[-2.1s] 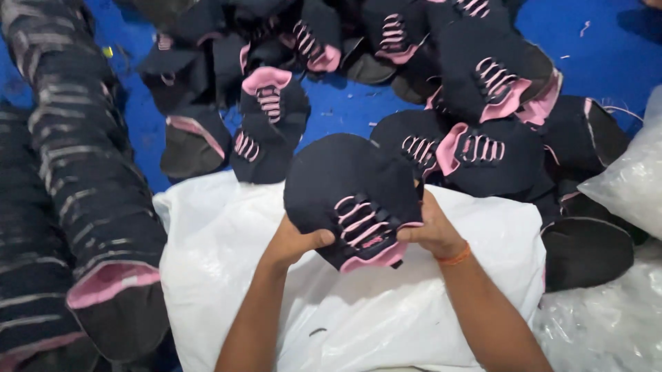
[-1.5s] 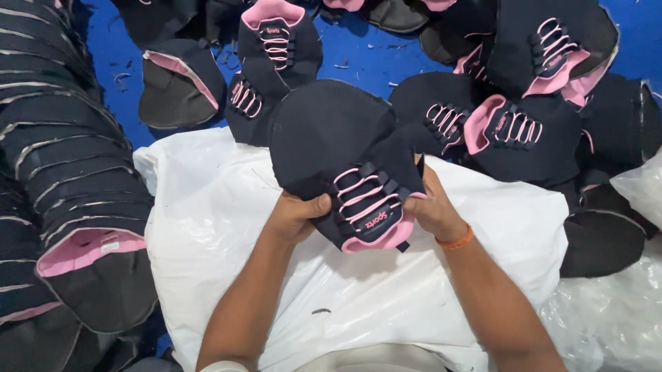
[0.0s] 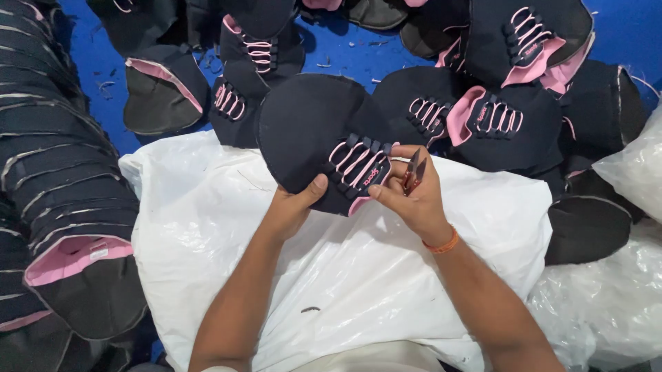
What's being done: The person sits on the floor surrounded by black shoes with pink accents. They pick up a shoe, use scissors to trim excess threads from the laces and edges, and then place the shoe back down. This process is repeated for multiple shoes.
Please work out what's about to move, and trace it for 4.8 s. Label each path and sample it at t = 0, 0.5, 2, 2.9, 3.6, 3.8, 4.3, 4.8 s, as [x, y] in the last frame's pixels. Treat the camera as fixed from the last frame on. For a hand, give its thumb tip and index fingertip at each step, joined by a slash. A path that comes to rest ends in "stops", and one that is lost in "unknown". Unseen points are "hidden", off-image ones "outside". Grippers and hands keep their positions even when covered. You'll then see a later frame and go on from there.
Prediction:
black shoe upper with pink laces: [324, 143] [320, 148] [326, 153] [325, 158] [328, 153] [331, 155] [329, 158] [334, 163]
red-handled thread snips: [413, 173] [405, 177] [355, 191] [351, 196] [361, 192] [360, 197] [361, 197] [358, 213]
left hand: [321, 177]/[321, 155] [361, 197]/[348, 168] [333, 201]/[334, 180] [333, 202]/[331, 172] [333, 206]/[329, 166] [333, 210]/[329, 167] [334, 211]/[331, 166] [333, 214]/[338, 170]
right hand: [373, 191]/[391, 156] [366, 186]/[382, 160] [357, 205]/[361, 185] [357, 208]/[359, 189] [357, 210]/[369, 185] [358, 210]/[369, 191] [359, 210]/[370, 192] [358, 226]/[365, 209]

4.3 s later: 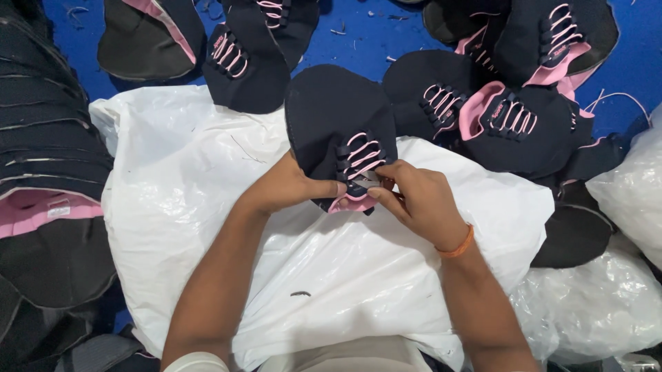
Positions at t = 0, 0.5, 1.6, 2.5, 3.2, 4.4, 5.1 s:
black shoe upper with pink laces: [341, 134] [346, 141] [345, 141] [331, 124] [349, 129] [327, 128] [330, 131]
red-handled thread snips: [372, 181] [368, 197] [366, 194] [394, 188] [427, 167] [382, 184] [375, 175]
left hand: [342, 192]/[340, 143] [339, 195]/[348, 148] [341, 190]/[341, 144] [348, 173]/[339, 133] [365, 175]/[344, 140] [339, 171]/[348, 140] [341, 168]/[352, 143]
right hand: [369, 194]/[382, 176] [366, 211]/[376, 194] [367, 207]/[377, 193] [373, 196]/[393, 170] [403, 168]/[420, 154] [370, 196]/[388, 175] [372, 184]/[383, 175]

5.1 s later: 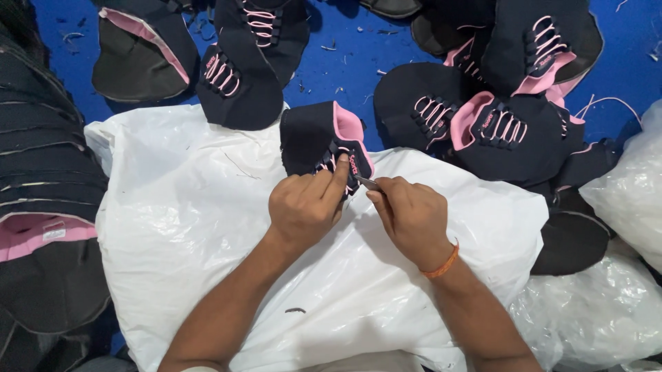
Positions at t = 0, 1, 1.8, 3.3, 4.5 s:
black shoe upper with pink laces: [325, 143] [320, 140] [322, 140] [372, 159] [362, 135]
red-handled thread snips: [370, 185] [374, 178] [383, 184] [428, 171] [442, 156]
left hand: [337, 179]/[347, 154] [336, 183]/[342, 150] [335, 183]/[343, 150] [364, 187]/[340, 129] [343, 192]/[348, 153]
right hand: [368, 194]/[378, 185] [365, 186]/[379, 173] [370, 192]/[386, 176] [398, 174]/[403, 148] [413, 158]/[413, 156]

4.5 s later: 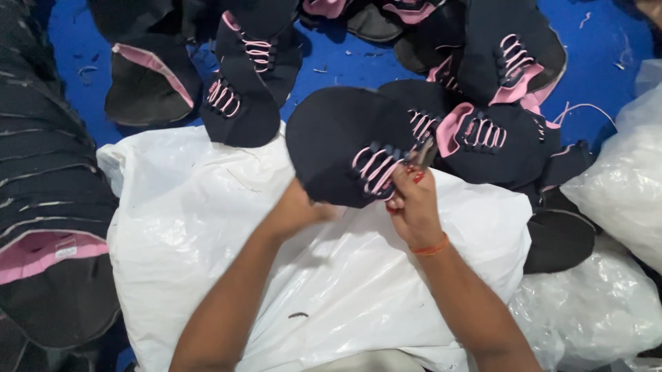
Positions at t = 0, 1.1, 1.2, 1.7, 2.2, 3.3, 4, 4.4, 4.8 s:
black shoe upper with pink laces: [346, 147] [337, 184] [339, 184] [341, 181] [345, 171] [328, 172] [339, 203] stops
red-handled thread snips: [422, 161] [403, 173] [405, 172] [404, 170] [419, 159] [418, 142] [430, 144] [441, 161] [438, 159]
left hand: [332, 200]/[335, 165] [317, 187]/[323, 162] [318, 190]/[323, 163] [321, 189]/[324, 164] [322, 177]/[319, 146] [300, 212]/[287, 195] [267, 219]/[268, 202] [271, 223]/[239, 194] [266, 224]/[242, 197]
right hand: [395, 165]/[396, 163] [378, 182]/[375, 175] [378, 183]/[373, 176] [379, 181]/[374, 174] [392, 168]/[395, 172] [411, 146]/[391, 145] [441, 156]/[400, 163] [445, 179]/[406, 164] [441, 181]/[404, 162]

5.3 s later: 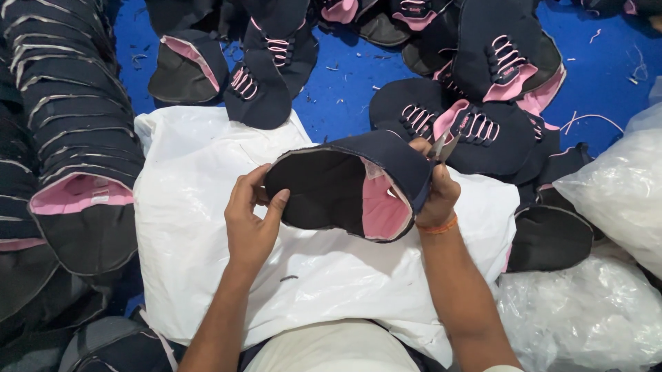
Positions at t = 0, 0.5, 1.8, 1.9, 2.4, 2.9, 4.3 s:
black shoe upper with pink laces: [349, 186] [342, 185] [95, 221] [96, 217] [84, 228] [88, 209] [82, 247]
red-handled thread snips: [441, 151] [433, 148] [369, 167] [367, 173] [368, 170] [369, 162] [401, 158]
black shoe upper with pink laces: [276, 10] [276, 10] [276, 10] [276, 10] [276, 10] [276, 10] outside
left hand: [287, 191]/[271, 166] [282, 190]/[267, 166] [116, 173]/[112, 177] [121, 169]/[114, 173] [121, 190]/[110, 196] [120, 165]/[120, 172] [314, 43]/outside
right hand: [446, 166]/[409, 152] [436, 166]/[399, 157] [349, 173]/[350, 170] [347, 180]/[348, 176] [345, 178]/[346, 174] [348, 173]/[349, 169] [384, 155]/[381, 161]

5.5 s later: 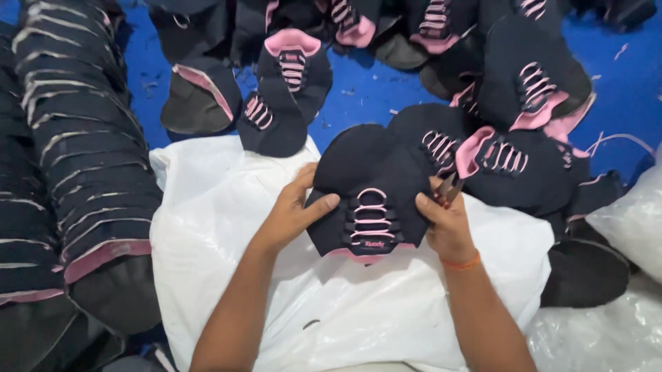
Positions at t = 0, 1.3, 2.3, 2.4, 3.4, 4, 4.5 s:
red-handled thread snips: [447, 191] [449, 183] [454, 185] [437, 189] [455, 167] [443, 186] [450, 189]
black shoe upper with pink laces: [370, 191] [372, 187] [383, 158] [376, 155] [375, 162] [353, 180] [359, 181]
left hand: [341, 200]/[339, 176] [341, 190]/[351, 178] [360, 195]/[341, 154] [367, 200]/[347, 155] [352, 204]/[333, 151] [318, 197]/[272, 182] [315, 186]/[267, 162]
right hand: [416, 197]/[411, 185] [422, 191]/[414, 172] [428, 180]/[436, 178] [409, 186]/[415, 177] [432, 158]/[433, 167] [408, 194]/[401, 171] [415, 198]/[409, 171]

